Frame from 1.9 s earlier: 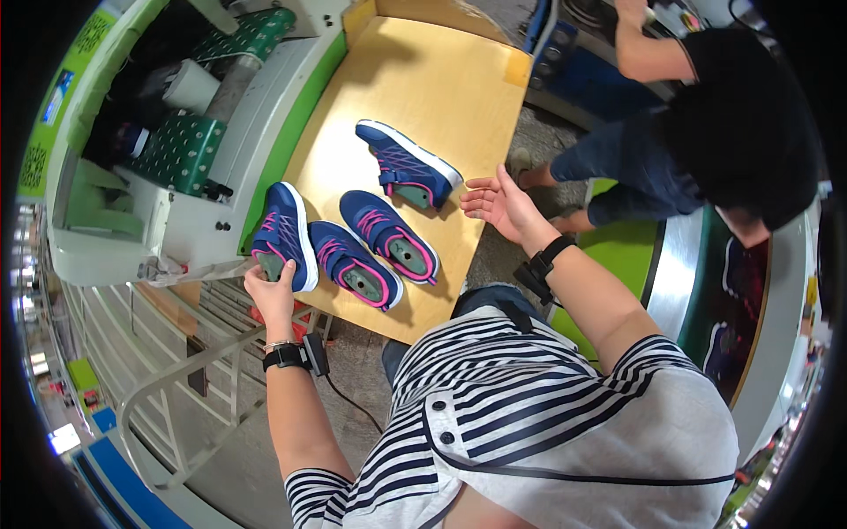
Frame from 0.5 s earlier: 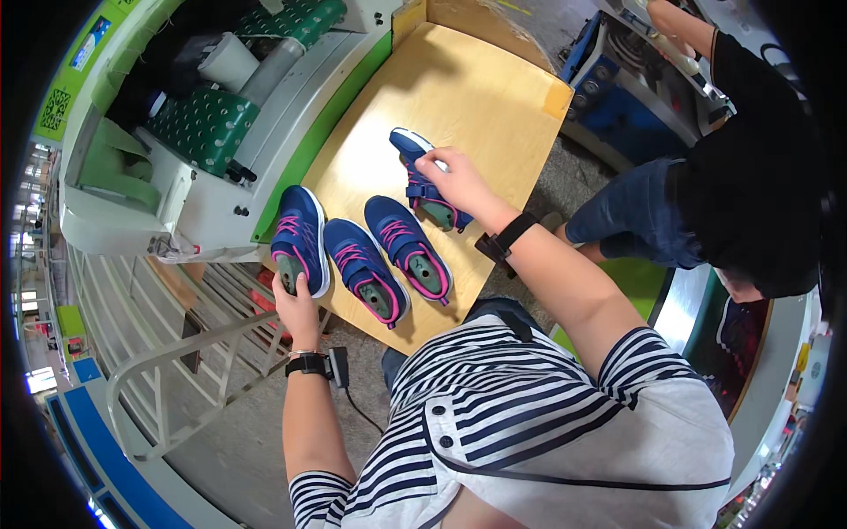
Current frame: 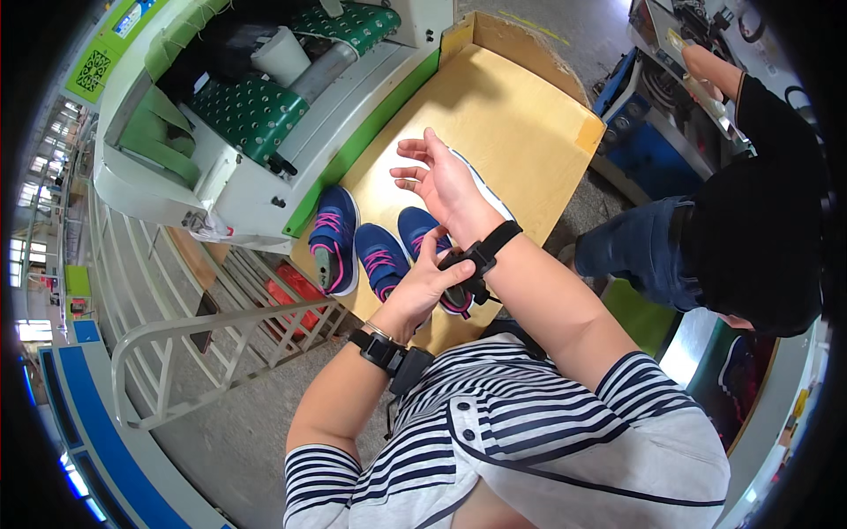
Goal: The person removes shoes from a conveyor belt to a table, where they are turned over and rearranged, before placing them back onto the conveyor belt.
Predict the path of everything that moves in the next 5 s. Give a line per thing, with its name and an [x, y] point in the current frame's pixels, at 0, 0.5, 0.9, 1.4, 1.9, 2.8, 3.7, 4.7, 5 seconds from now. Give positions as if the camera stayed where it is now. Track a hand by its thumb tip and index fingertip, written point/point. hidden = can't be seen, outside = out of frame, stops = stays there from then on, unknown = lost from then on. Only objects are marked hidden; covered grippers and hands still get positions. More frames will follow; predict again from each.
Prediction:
navy sneaker with pink laces: [333, 239] [333, 239] [333, 239] [333, 239] [333, 239] [333, 239] [333, 239] [334, 233] [351, 265]
navy sneaker with pink laces: [383, 262] [383, 262] [383, 262] [383, 262] [383, 262] [383, 262] [383, 262] [381, 274] [423, 266]
navy sneaker with pink laces: [423, 238] [423, 238] [423, 238] [423, 238] [423, 238] [423, 238] [452, 194] [351, 36] [329, 7]
navy sneaker with pink laces: [479, 192] [479, 192] [479, 192] [479, 192] [458, 197] [494, 175] [247, 113] [227, 105] [227, 105]
left hand: [471, 262]/[450, 229] [466, 258]/[448, 238] [476, 267]/[448, 228] [483, 274]/[449, 234] [409, 304]/[398, 271] [390, 296]/[382, 282] [254, 158]/[289, 134] [352, 252]/[313, 231] [369, 287]/[328, 268]
right hand: [431, 132]/[403, 147] [393, 195]/[395, 192] [395, 186]/[391, 187] [411, 166]/[401, 173] [445, 171]/[448, 165] [501, 186]/[508, 174] [482, 195]/[483, 167] [389, 318]/[373, 262] [439, 281]/[428, 240]

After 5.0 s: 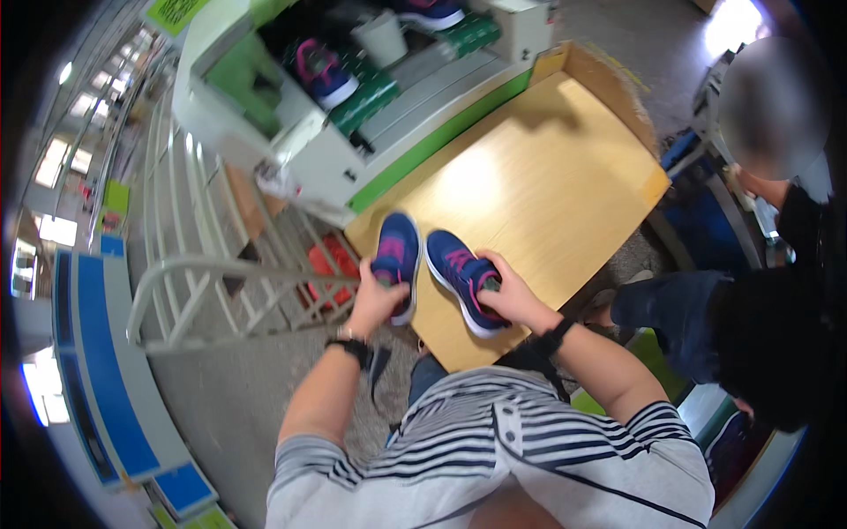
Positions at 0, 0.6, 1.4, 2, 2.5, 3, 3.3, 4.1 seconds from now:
navy sneaker with pink laces: [394, 262] [464, 297] stops
navy sneaker with pink laces: [464, 280] [504, 285] stops
left hand: [406, 287]/[371, 259] [449, 326]/[453, 275] [434, 329]/[434, 275] [433, 315]/[435, 263] [444, 311]/[442, 259] [443, 316]/[441, 262] unknown
right hand: [476, 297]/[474, 257] [526, 339]/[534, 327] [449, 485]/[449, 485] [484, 449]/[483, 449] [470, 455]/[470, 455] [458, 454]/[459, 455] [462, 452]/[461, 453] [466, 439]/[467, 442]

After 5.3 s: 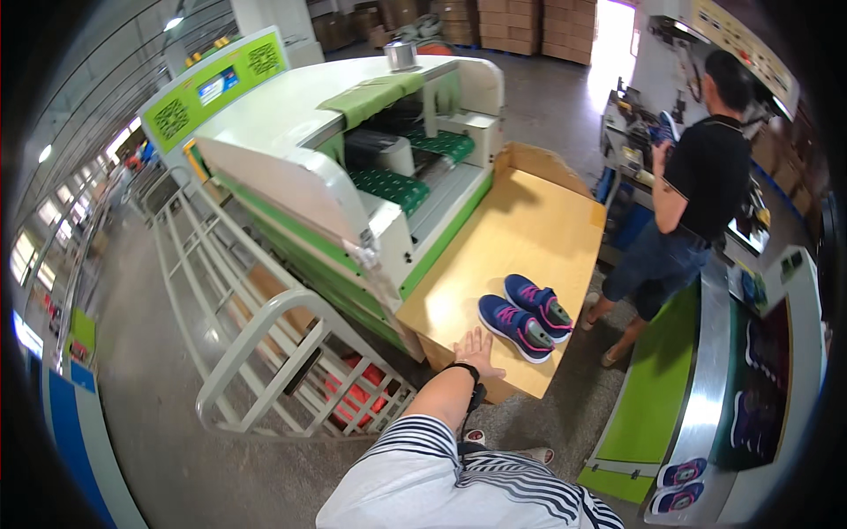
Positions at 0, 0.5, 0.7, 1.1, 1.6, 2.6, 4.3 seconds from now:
navy sneaker with pink laces: hidden hidden hidden hidden [615, 167] [615, 167] [554, 236]

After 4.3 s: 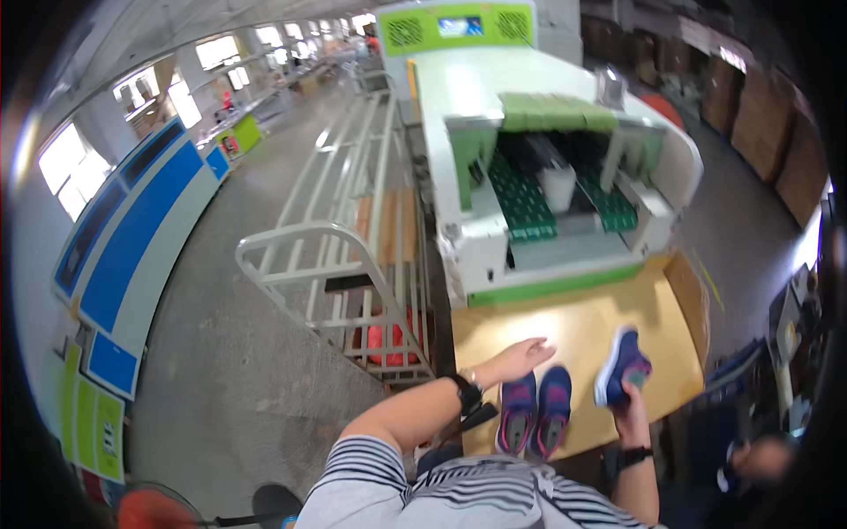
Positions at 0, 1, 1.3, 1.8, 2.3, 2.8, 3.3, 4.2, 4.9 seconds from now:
navy sneaker with pink laces: [551, 413] [587, 395] [636, 263] [597, 177] stops
navy sneaker with pink laces: [622, 368] [523, 215] [498, 152] stops
navy sneaker with pink laces: hidden [514, 311] [497, 317] [509, 342] [598, 382] [563, 399] [561, 400] [568, 401] [642, 253]
navy sneaker with pink laces: hidden hidden hidden hidden hidden hidden [645, 336] [602, 321] [582, 202]
left hand: [543, 355]/[539, 347] [510, 242]/[520, 250] [467, 319]/[454, 307] [489, 352]/[475, 328] [570, 387]/[569, 365] [535, 430]/[536, 401] [536, 430]/[533, 401] [592, 350]/[560, 322] [561, 245]/[523, 213]
right hand: [623, 384]/[619, 374] [597, 415]/[602, 404] [647, 289]/[656, 276] [579, 259]/[606, 235] [597, 383]/[617, 363] [544, 429]/[572, 399] [543, 428]/[571, 401] [542, 436]/[568, 406] [646, 293]/[661, 273]

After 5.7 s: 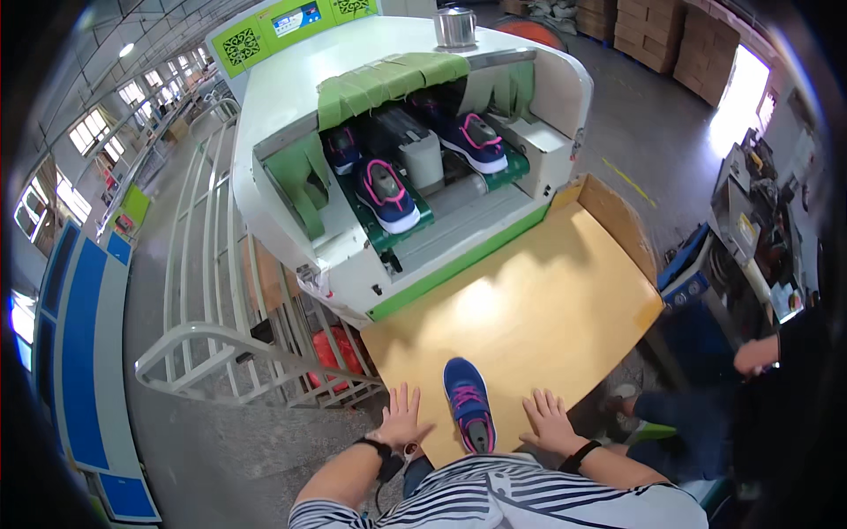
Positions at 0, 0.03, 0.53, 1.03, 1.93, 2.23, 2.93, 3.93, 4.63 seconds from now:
navy sneaker with pink laces: [468, 406] [468, 406] [468, 406] [476, 412] [543, 378] [548, 375] [532, 382] stops
navy sneaker with pink laces: hidden hidden [623, 316] [623, 316] [483, 320] [498, 375] [494, 398] stops
navy sneaker with pink laces: hidden hidden hidden hidden hidden hidden hidden [564, 316] [593, 302]
left hand: [433, 428]/[414, 388] [434, 431]/[414, 389] [436, 432]/[411, 383] [430, 429]/[412, 383] [483, 331]/[447, 310] [500, 393]/[489, 352] [505, 415]/[486, 378] [509, 418]/[489, 379] [461, 407]/[454, 377]
right hand: [519, 433]/[524, 394] [518, 439]/[525, 400] [510, 439]/[526, 401] [485, 431]/[497, 389] [534, 395]/[560, 368] [540, 396]/[566, 370] [518, 407]/[549, 378] [520, 408]/[550, 379] [587, 319]/[603, 301]

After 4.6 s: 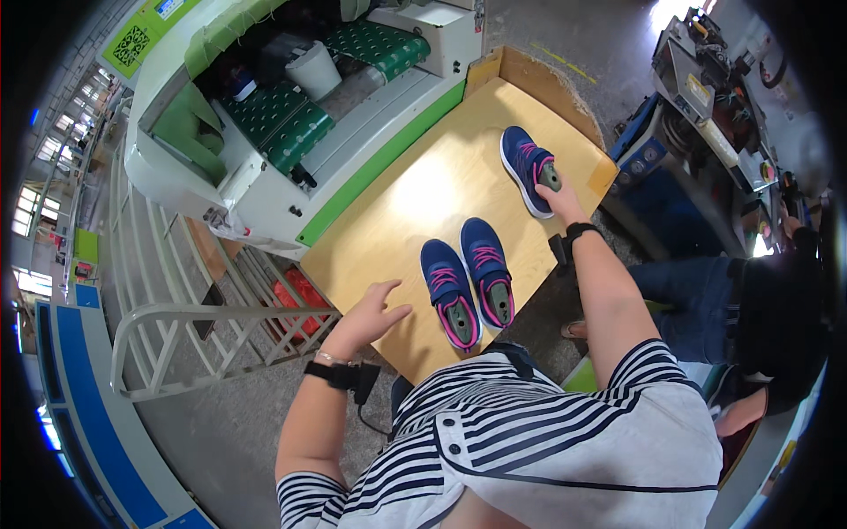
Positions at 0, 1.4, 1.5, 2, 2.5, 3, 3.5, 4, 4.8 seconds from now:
navy sneaker with pink laces: [487, 271] [346, 27] [351, 36] [329, 34] stops
navy sneaker with pink laces: [450, 294] [450, 294] [450, 294] [450, 294] [450, 294] [450, 294] [445, 295] [415, 66] [367, 38]
navy sneaker with pink laces: [529, 171] [244, 117] stops
navy sneaker with pink laces: hidden hidden [675, 191] [675, 191] [463, 232] [372, 277] [283, 147] [286, 136] [275, 127]
left hand: [412, 311]/[399, 282] [382, 316]/[363, 277] [395, 335]/[369, 289] [394, 337]/[363, 287] [392, 336]/[360, 285] [359, 278]/[401, 256] [270, 152]/[320, 128] [292, 171]/[328, 150] [397, 340]/[364, 301]
right hand: [530, 191]/[544, 170] [389, 50]/[385, 11] [383, 57]/[373, 20] [425, 364]/[410, 356] [478, 258]/[492, 221] [461, 294]/[466, 236] [465, 320]/[469, 272] [434, 73]/[443, 44] [484, 339]/[479, 335]

